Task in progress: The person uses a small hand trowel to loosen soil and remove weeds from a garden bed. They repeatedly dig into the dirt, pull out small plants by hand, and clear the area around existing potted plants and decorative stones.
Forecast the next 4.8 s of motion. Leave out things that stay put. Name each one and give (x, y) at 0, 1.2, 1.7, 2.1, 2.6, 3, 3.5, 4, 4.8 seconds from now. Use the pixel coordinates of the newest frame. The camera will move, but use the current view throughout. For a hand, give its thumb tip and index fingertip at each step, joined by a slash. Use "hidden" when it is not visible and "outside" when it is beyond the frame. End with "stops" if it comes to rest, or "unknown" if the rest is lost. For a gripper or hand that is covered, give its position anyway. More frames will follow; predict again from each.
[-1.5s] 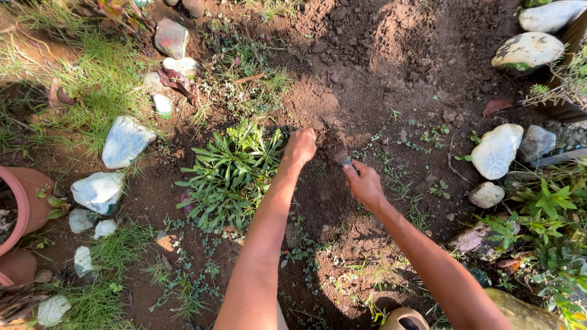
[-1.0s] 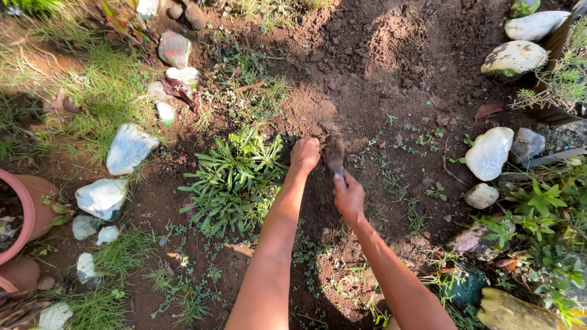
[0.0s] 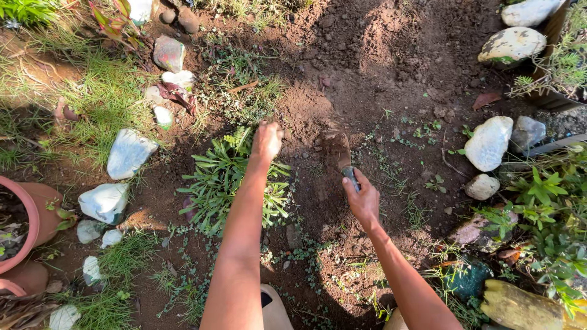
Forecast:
small metal hand trowel: (343, 162) (339, 190) (334, 182) (335, 183) (372, 177) (389, 192) (375, 188) (376, 188) (369, 182)
left hand: (276, 130)/(277, 129) (314, 165)/(321, 164) (322, 155)/(320, 157) (317, 157)/(322, 156) (312, 140)/(322, 137) (364, 158)/(364, 156) (357, 156)/(360, 155) (354, 160)/(357, 156) (351, 155)/(353, 152)
right hand: (347, 180)/(356, 169) (341, 206)/(349, 196) (333, 194)/(344, 179) (332, 191)/(345, 180) (374, 199)/(384, 177) (379, 214)/(397, 202) (369, 207)/(381, 197) (371, 206)/(388, 193) (365, 191)/(380, 176)

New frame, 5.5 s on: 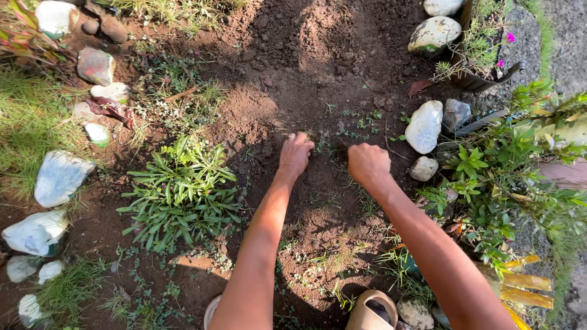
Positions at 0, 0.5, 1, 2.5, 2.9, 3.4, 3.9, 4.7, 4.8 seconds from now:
small metal hand trowel: (343, 152) (352, 158) (347, 176) (379, 147) (365, 131) (381, 133) (413, 148) (440, 147) (440, 146)
left hand: (306, 149)/(311, 147) (304, 147)/(305, 144) (310, 147)/(310, 148) (331, 110)/(328, 92) (323, 94)/(322, 90) (347, 100)/(349, 96) (373, 116)/(378, 109) (401, 109)/(410, 106) (398, 113)/(409, 107)
right hand: (359, 160)/(361, 164) (360, 174)/(364, 160) (357, 194)/(358, 180) (383, 162)/(390, 149) (368, 145)/(374, 133) (375, 149)/(387, 139) (404, 167)/(418, 155) (426, 170)/(442, 158) (427, 169)/(444, 156)

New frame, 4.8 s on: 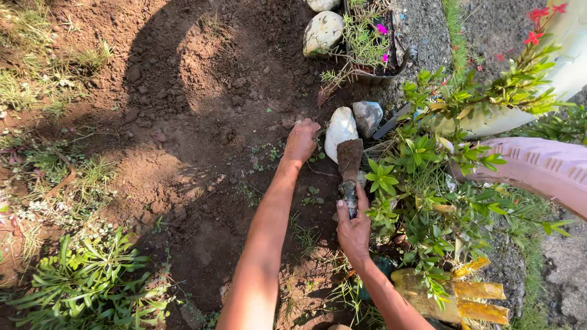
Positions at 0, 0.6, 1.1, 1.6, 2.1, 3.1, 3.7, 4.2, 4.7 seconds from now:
small metal hand trowel: (349, 172) (339, 178) (336, 180) (341, 174) (349, 202) (333, 200) (273, 200) (224, 212) (228, 214)
bunch of small green weeds: hidden hidden hidden (302, 152) hidden hidden (212, 186) (177, 193) (156, 200)
left hand: (310, 137)/(320, 128) (315, 141)/(320, 138) (312, 147)/(315, 139) (288, 153)/(300, 143) (315, 187)/(318, 182) (313, 184)/(317, 181) (207, 183)/(204, 173) (171, 187)/(176, 179) (156, 183)/(152, 182)
right hand: (340, 202)/(356, 181) (337, 199)/(351, 178) (335, 198)/(346, 179) (340, 191)/(349, 168) (348, 229)/(351, 223) (337, 223)/(342, 206) (281, 222)/(277, 195) (235, 226)/(242, 218) (240, 224)/(244, 223)

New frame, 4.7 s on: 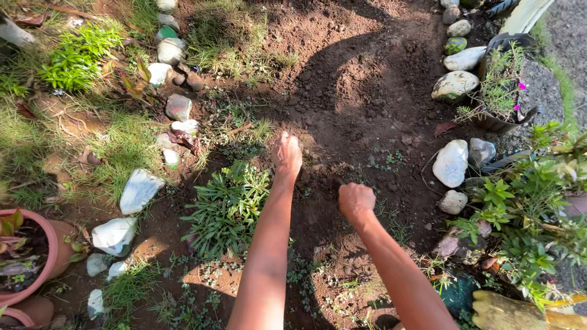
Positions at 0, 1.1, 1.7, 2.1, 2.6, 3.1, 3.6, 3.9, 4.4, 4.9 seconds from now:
small metal hand trowel: (339, 184) (344, 186) (347, 188) (346, 189) (345, 188) (346, 188) (345, 189) (344, 186) (440, 210) (440, 200)
left hand: (298, 143)/(293, 143) (281, 134)/(286, 135) (277, 141)/(286, 124) (279, 141)/(286, 133) (286, 137)/(287, 136) (279, 143)/(285, 137) (279, 142)/(285, 128) (280, 147)/(284, 129) (356, 168)/(352, 154) (417, 173)/(420, 161)
right hand: (347, 195)/(349, 197) (352, 198)/(354, 197) (353, 199)/(357, 202) (353, 201)/(357, 202) (353, 200)/(356, 201) (352, 201)/(355, 200) (353, 201)/(356, 198) (352, 201)/(354, 196) (442, 224)/(448, 211) (441, 216)/(449, 205)

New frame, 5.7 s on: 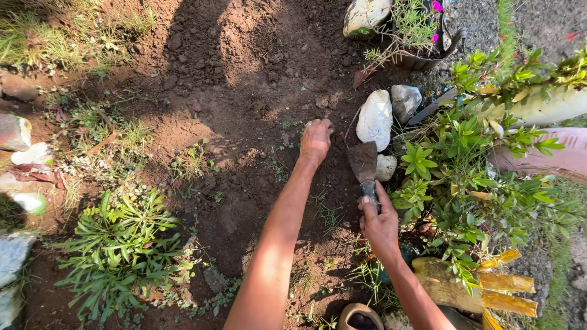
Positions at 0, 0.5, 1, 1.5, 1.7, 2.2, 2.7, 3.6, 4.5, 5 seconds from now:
small metal hand trowel: (366, 176) (363, 175) (367, 167) (360, 168) (360, 169) (361, 165) (344, 174) (347, 173) (348, 171) (328, 145)
left hand: (330, 130)/(330, 126) (328, 129)/(332, 123) (327, 121)/(329, 114) (333, 137)/(332, 135) (331, 134)/(332, 130) (310, 126)/(310, 120) (294, 133)/(296, 125) (304, 123)/(303, 124) (311, 109)/(306, 108) (307, 110)/(301, 106)
right hand: (363, 198)/(374, 178) (361, 192)/(372, 172) (363, 189)/(377, 168) (360, 193)/(372, 170) (356, 185)/(368, 165) (362, 188)/(372, 167) (351, 193)/(357, 172) (353, 195)/(360, 175) (355, 193)/(361, 174) (328, 153)/(334, 137)

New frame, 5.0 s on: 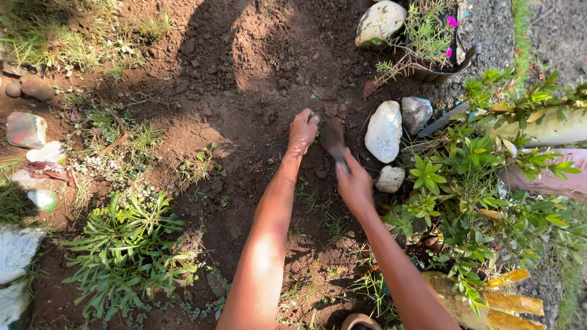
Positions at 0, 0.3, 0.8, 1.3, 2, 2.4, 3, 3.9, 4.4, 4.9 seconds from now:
small metal hand trowel: (338, 153) (338, 137) (377, 175) (360, 154) (366, 156) (371, 207) (342, 212) (347, 222) (340, 216) (304, 214)
left hand: (318, 117)/(311, 112) (302, 83)/(297, 81) (336, 137)/(336, 131) (332, 132)/(334, 129) (307, 124)/(306, 120) (312, 161)/(312, 157) (289, 191)/(290, 186) (306, 189)/(308, 183) (315, 190)/(315, 186) (195, 165)/(191, 155)
right hand: (338, 161)/(344, 145) (342, 151)/(351, 136) (379, 199)/(387, 179) (360, 171)/(370, 154) (363, 177)/(373, 156) (372, 225)/(380, 203) (349, 226)/(353, 208) (350, 235)/(352, 220) (348, 233)/(350, 217) (325, 243)/(319, 222)

